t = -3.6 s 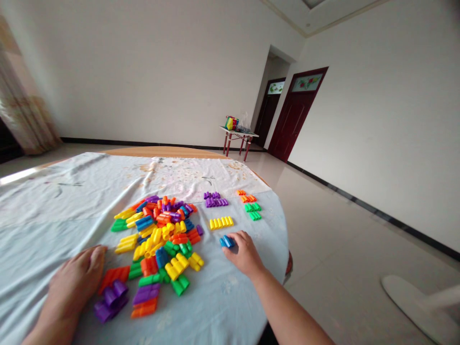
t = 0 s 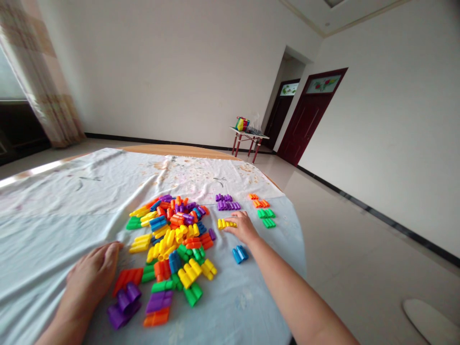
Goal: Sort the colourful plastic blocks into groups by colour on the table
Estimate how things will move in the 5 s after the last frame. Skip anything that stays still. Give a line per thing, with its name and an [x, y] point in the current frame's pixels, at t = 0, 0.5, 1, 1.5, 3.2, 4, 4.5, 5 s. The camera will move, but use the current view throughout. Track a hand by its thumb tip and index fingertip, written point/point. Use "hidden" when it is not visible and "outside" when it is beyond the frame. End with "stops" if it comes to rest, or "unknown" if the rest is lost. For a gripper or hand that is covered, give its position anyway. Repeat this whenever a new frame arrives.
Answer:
small orange block: [193, 243] [193, 243] [193, 243] [194, 244] [249, 232] [258, 199] [264, 203] [264, 203]
right hand: [225, 230]/[224, 219] [229, 234]/[229, 225] [230, 245]/[230, 240] [194, 252]/[187, 241] [255, 232]/[254, 232] [260, 200]/[261, 202] [220, 226]/[217, 225] [209, 250]/[201, 243]

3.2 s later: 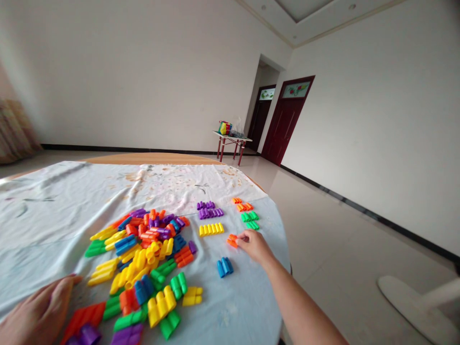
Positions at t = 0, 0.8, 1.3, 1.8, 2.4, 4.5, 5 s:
small orange block: [233, 241] [242, 204] [248, 208] stops
green two-tube block: [179, 285] [179, 285] [179, 285] [179, 285] [179, 285] [262, 218] [258, 224]
right hand: [239, 239]/[238, 239] [244, 205]/[245, 206] [200, 239]/[197, 238] [189, 267]/[180, 261] [187, 269]/[181, 265] [263, 220]/[265, 221] [260, 224]/[261, 226]

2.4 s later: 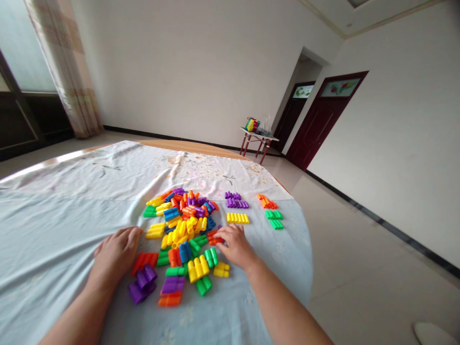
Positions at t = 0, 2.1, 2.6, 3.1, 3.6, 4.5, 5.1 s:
green two-tube block: [211, 257] [286, 217] [282, 222] stops
yellow two-tube block: [221, 270] [221, 270] [221, 270] [221, 270] [221, 265] [218, 242] [253, 217]
right hand: [217, 245]/[213, 240] [288, 219]/[289, 221] [284, 222]/[284, 225] [265, 219]/[261, 220] [216, 275]/[211, 259] [222, 250]/[213, 238] [254, 222]/[250, 213]

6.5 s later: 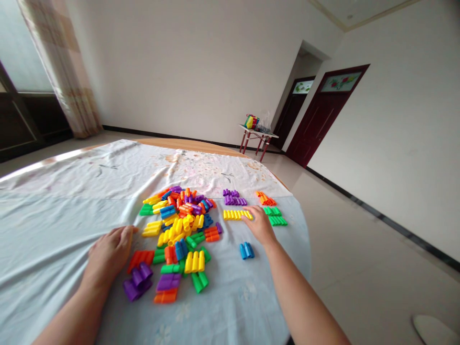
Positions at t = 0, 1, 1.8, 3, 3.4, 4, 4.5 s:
orange three-tube block: [211, 234] [212, 245] [240, 223] [270, 190] [267, 193] stops
right hand: [242, 217]/[241, 209] [212, 254]/[207, 238] [239, 229]/[237, 217] [276, 190]/[273, 189] [272, 194]/[269, 195] [260, 192]/[254, 189] [209, 227]/[201, 226]

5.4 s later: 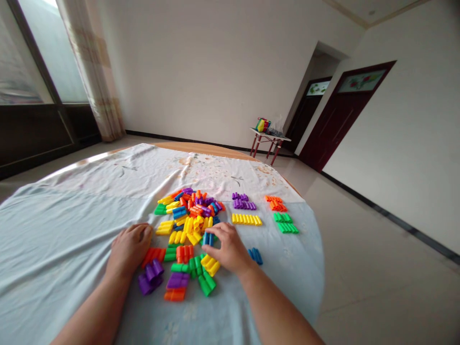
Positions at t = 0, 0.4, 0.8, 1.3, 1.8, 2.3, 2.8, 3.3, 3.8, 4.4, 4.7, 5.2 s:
blue three-tube block: [255, 256] [255, 256] [255, 256] [255, 256] [255, 256] [252, 266] [244, 250] [240, 248] [248, 260] [249, 260] [249, 260] [251, 263]
blue three-tube block: [209, 240] [228, 243] [230, 242] [253, 229] [281, 250] [270, 249] [270, 249] [270, 249] [270, 249] [250, 245] [248, 243] [246, 244]
right hand: [205, 247]/[205, 231] [226, 253]/[220, 237] [230, 247]/[222, 236] [248, 236]/[242, 223] [274, 257]/[266, 242] [259, 281]/[248, 259] [247, 262]/[242, 242] [242, 261]/[238, 240] [254, 271]/[245, 250] [249, 248]/[242, 238] [253, 247]/[248, 235] [250, 272]/[246, 261]

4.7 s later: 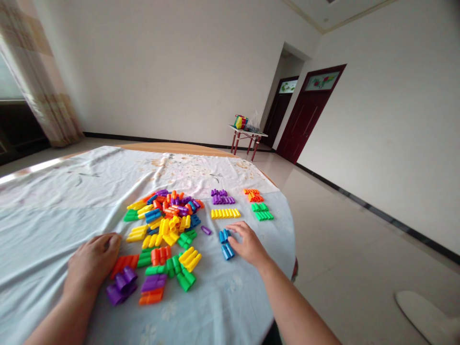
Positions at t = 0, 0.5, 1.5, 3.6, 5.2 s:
yellow three-tube block: [190, 259] [190, 259] [191, 260] [232, 223] [217, 214]
left hand: [118, 236]/[119, 237] [119, 235]/[119, 237] [117, 237]/[122, 240] [106, 250]/[107, 250] [105, 248]/[110, 250]
right hand: [231, 239]/[225, 229] [229, 262]/[225, 253] [190, 277]/[186, 256] [234, 230]/[229, 221] [217, 218]/[211, 210]

